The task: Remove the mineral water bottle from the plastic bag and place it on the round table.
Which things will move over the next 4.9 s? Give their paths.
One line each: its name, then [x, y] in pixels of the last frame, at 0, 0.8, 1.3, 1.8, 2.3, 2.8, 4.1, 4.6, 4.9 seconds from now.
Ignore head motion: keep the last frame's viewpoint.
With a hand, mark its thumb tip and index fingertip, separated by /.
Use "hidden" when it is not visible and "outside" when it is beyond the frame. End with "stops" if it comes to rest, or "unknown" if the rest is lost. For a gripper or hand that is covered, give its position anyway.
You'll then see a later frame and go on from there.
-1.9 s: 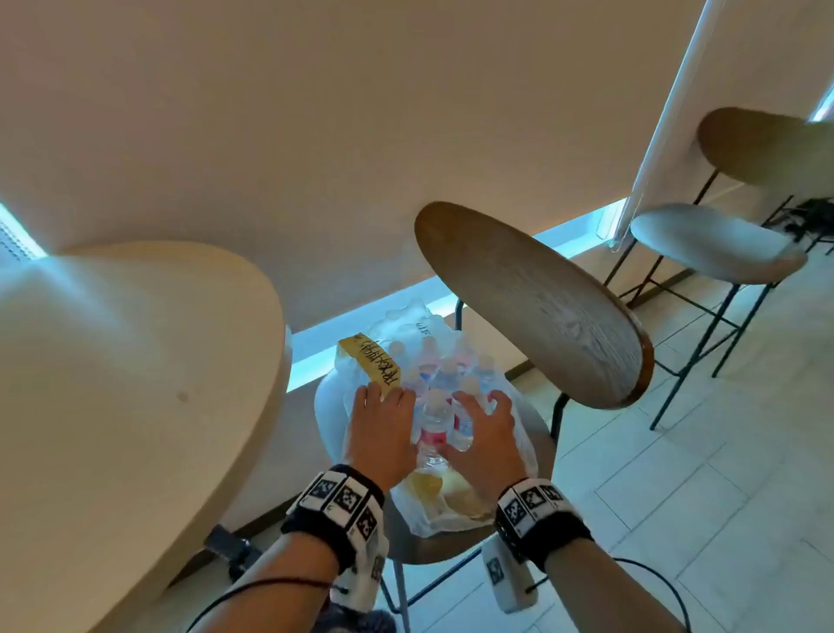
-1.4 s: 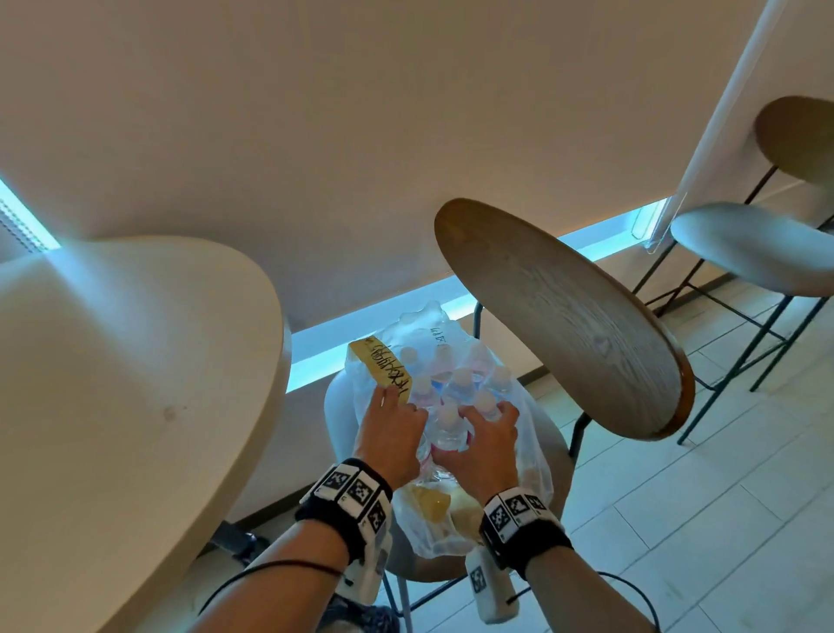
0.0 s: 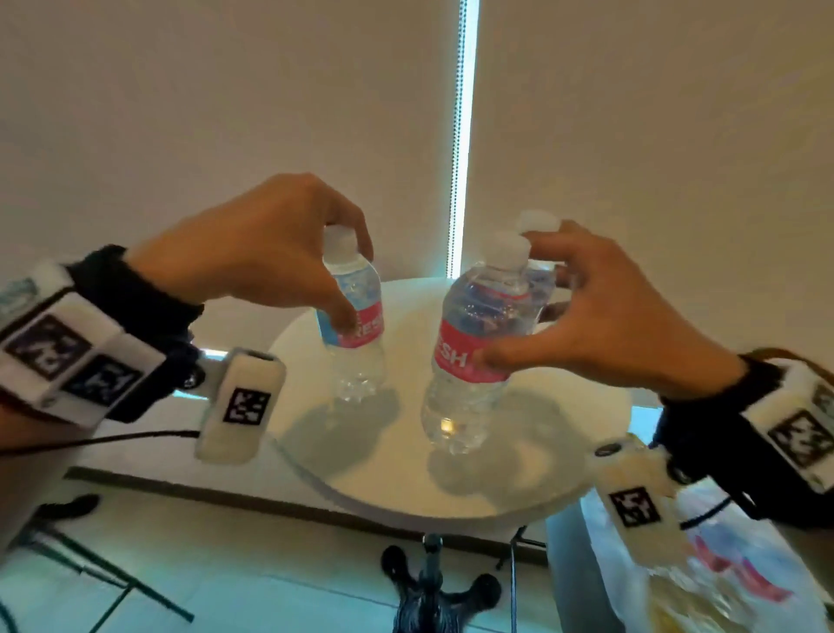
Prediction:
water bottle with blue band: hidden [384, 316] [384, 292] stops
water bottle with pink band: hidden hidden hidden hidden [716, 554] [699, 526] [482, 345] [402, 363] [401, 362]
water bottle with pink band: hidden hidden hidden hidden [775, 568] [788, 563] [589, 307] [455, 331] [450, 327]

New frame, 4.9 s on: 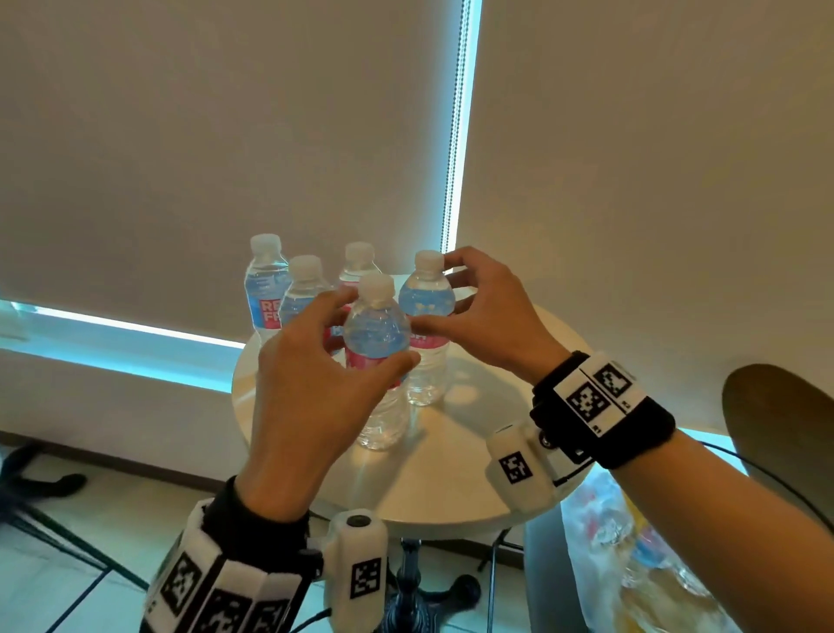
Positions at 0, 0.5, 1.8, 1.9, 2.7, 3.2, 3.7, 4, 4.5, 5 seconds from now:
water bottle with pink band: [426, 326] [457, 309] stops
water bottle with pink band: hidden hidden [654, 535] [663, 538] [756, 555] outside [505, 365] [493, 361] [557, 347] [557, 347]
water bottle with blue band: hidden hidden [686, 553] [698, 564] [833, 574] [772, 338] [508, 328] [497, 326] [496, 303] [496, 303]
left hand: [425, 356]/[369, 286] [684, 528]/[668, 471] [651, 560]/[630, 543] [657, 555]/[629, 524] [747, 586]/[708, 514] [783, 429]/[756, 331] [520, 367]/[469, 307] [511, 368]/[445, 307] [682, 500]/[676, 456] [713, 576]/[699, 529]
right hand: [405, 323]/[433, 268] [678, 455]/[689, 441] [662, 566]/[694, 541] [671, 569]/[706, 553] [832, 593]/outside [781, 331]/[797, 262] [494, 317]/[505, 276] [480, 315]/[495, 274] [698, 431]/[706, 422] [703, 581]/[730, 569]

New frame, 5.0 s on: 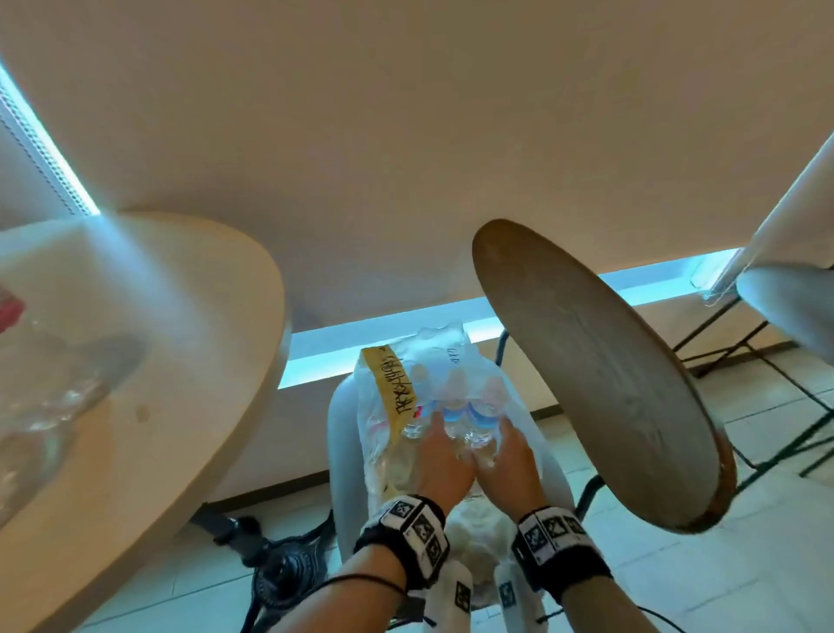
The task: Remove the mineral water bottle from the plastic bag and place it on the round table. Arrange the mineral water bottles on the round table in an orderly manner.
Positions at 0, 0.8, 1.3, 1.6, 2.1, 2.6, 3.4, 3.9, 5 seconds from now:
water bottle with blue band: [451, 411] [455, 428] [444, 457] [415, 460] outside outside outside stops
water bottle with blue band: [482, 418] [492, 428] [512, 453] [515, 380] [180, 215] [88, 282] [89, 244] stops
left hand: [464, 448]/[453, 408] [475, 436]/[450, 408] [465, 464]/[450, 428] [456, 473]/[427, 409] outside outside outside [429, 465]/[431, 463] [434, 432]/[433, 438]
right hand: [464, 451]/[488, 425] [468, 440]/[503, 415] [495, 469]/[515, 424] [513, 410]/[525, 324] [77, 156]/[75, 77] outside [249, 248]/[270, 220] [434, 454]/[434, 456] [435, 416]/[439, 430]

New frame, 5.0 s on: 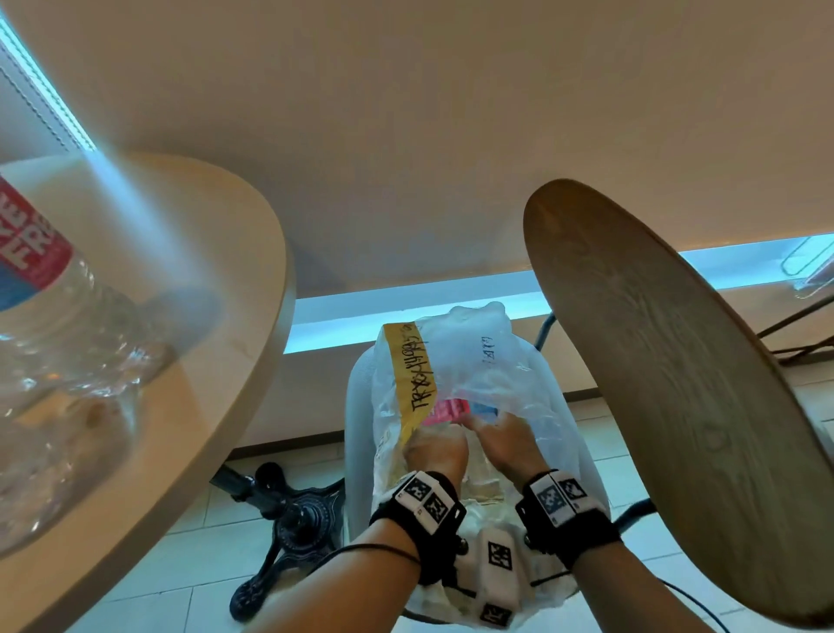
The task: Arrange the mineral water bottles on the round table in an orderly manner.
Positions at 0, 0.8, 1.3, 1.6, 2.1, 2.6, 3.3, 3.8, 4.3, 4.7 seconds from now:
water bottle with pink band: [443, 415] [438, 537] hidden hidden hidden outside outside outside outside outside
water bottle with pink band: [483, 412] hidden hidden hidden hidden hidden outside outside outside outside
left hand: [457, 427]/[456, 433] [500, 601]/[464, 509] unknown

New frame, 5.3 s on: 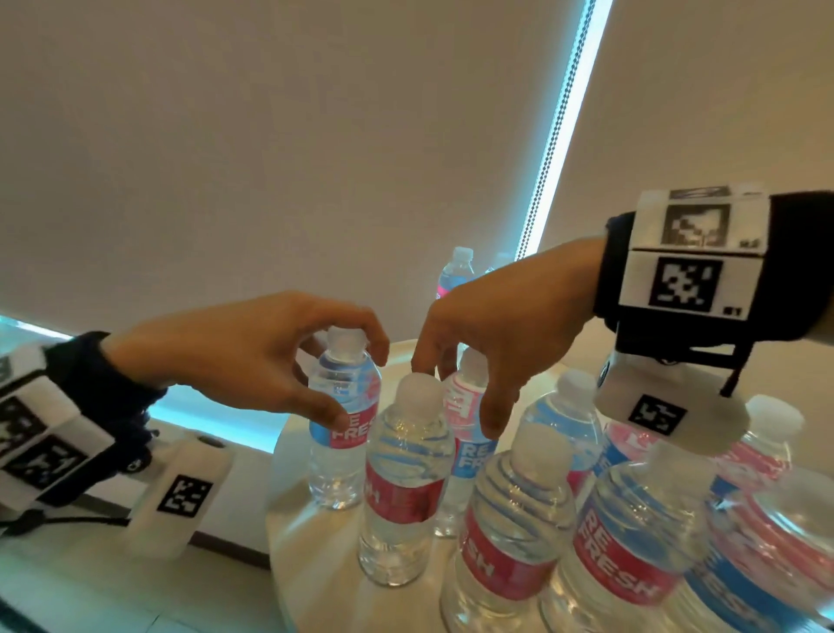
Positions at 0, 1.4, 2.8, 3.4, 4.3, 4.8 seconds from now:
water bottle with pink band: [343, 418] [531, 321] [545, 315] stops
water bottle with pink band: [405, 483] [405, 483] [405, 483] [405, 483] [452, 332] [456, 318]
water bottle with blue band: [467, 437] [585, 327] [598, 321] stops
water bottle with blue band: [749, 457] [749, 457] [749, 457] [749, 457] [626, 343] [512, 329]
left hand: [356, 422]/[390, 365] [562, 316]/[564, 276] [566, 267]/[563, 214] [458, 417]/[471, 375] [467, 327]/[473, 273] [463, 309]/[473, 273]
right hand: [455, 438]/[396, 403] [585, 311]/[569, 294] [604, 284]/[604, 253] [778, 413]/[732, 368] [621, 337]/[617, 279] [493, 316]/[499, 274]

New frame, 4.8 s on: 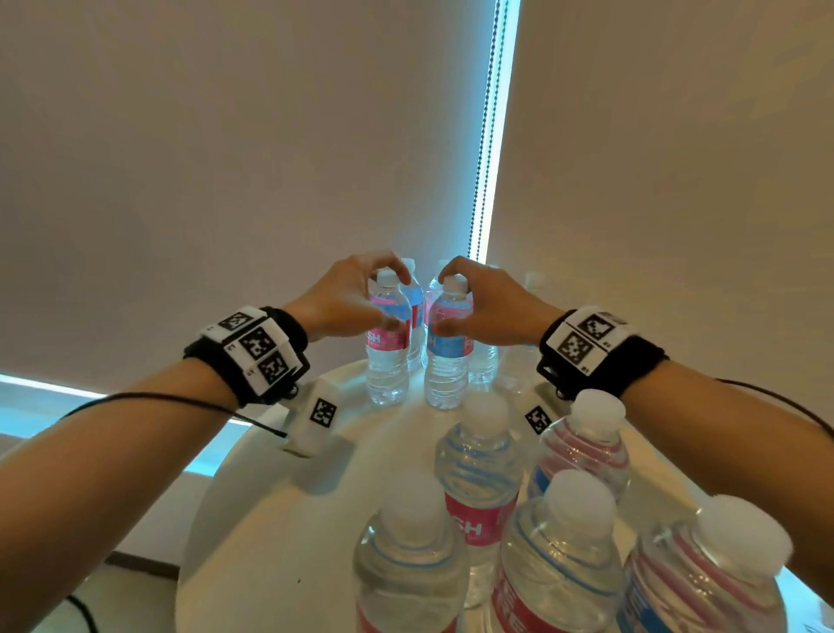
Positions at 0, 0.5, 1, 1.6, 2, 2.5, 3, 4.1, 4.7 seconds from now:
water bottle with pink band: [387, 337] [395, 333] [401, 323] stops
water bottle with pink band: [477, 489] [477, 489] [477, 489] [477, 489] [470, 455] [495, 350] stops
water bottle with pink band: [558, 561] [558, 561] [558, 561] [558, 561] [558, 561] [558, 561] [558, 561] [558, 561] [536, 595]
water bottle with blue band: [581, 450] [581, 450] [581, 450] [581, 450] [580, 433] [543, 361] [540, 352] [535, 360] [535, 360]
left hand: [401, 325]/[408, 286] [416, 324]/[416, 285] [415, 321]/[414, 271] [435, 494]/[495, 408] [476, 464]/[499, 380] [532, 351]/[493, 302] [523, 345]/[479, 304] [485, 339]/[476, 313] outside/[491, 504]
right hand: [433, 330]/[439, 283] [419, 325]/[430, 277] [477, 288]/[485, 265] [614, 490]/[557, 397] [589, 473]/[553, 386] [526, 349]/[541, 312] [522, 340]/[539, 308] [665, 270]/[665, 246] [571, 631]/[487, 540]

